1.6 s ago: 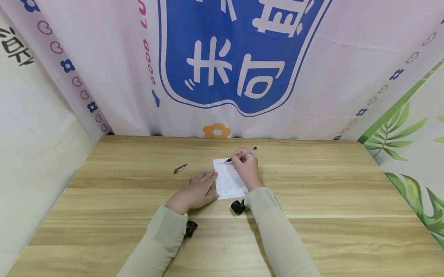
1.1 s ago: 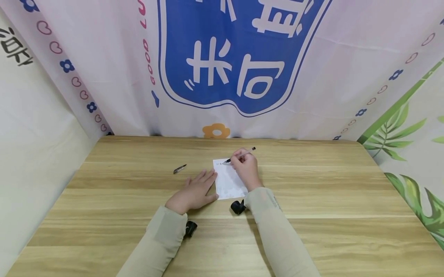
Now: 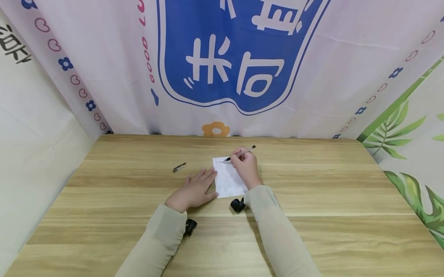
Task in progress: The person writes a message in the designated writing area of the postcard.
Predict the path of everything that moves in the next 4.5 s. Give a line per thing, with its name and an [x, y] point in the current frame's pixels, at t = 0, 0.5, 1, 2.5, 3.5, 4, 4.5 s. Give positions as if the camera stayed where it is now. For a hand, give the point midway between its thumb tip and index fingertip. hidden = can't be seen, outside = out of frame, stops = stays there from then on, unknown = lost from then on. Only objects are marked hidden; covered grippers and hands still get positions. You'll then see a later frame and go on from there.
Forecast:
clear gel pen with black grip: [240, 154] [240, 154] [241, 154] [240, 154] [252, 153] [257, 157] [255, 163]
right hand: [226, 155] [226, 155] [226, 155] [226, 156] [239, 152] [243, 157] [241, 163]

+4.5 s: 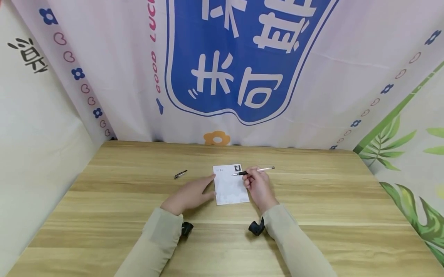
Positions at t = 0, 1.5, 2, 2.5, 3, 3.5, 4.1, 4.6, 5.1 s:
clear pen cap with black clip: [180, 174] [181, 173] [181, 173] [182, 174] [188, 172] [197, 175] [210, 177] [219, 180] [222, 179]
left hand: [209, 182] [173, 173] [175, 174] [176, 175] [182, 174] [189, 176] [202, 179] [209, 182] [213, 181]

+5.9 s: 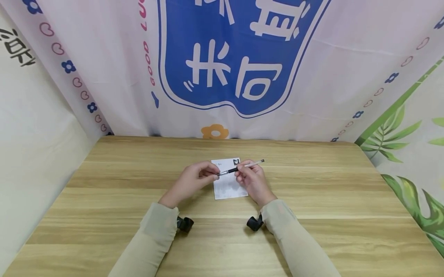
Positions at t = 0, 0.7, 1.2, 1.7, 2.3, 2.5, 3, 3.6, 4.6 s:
clear gel pen with black grip: [243, 167] [244, 169] [244, 169] [244, 169] [240, 170] [238, 171] [232, 181] [236, 179] [249, 170]
clear pen cap with black clip: [223, 173] [228, 173] [230, 174] [226, 174] [220, 167] [216, 165] [215, 168] [221, 165] [241, 157]
left hand: [213, 175] [216, 177] [218, 177] [216, 176] [208, 165] [206, 163] [205, 162] [206, 164] [200, 164]
right hand: [231, 166] [233, 168] [234, 168] [233, 168] [229, 169] [227, 171] [224, 177] [229, 178] [243, 170]

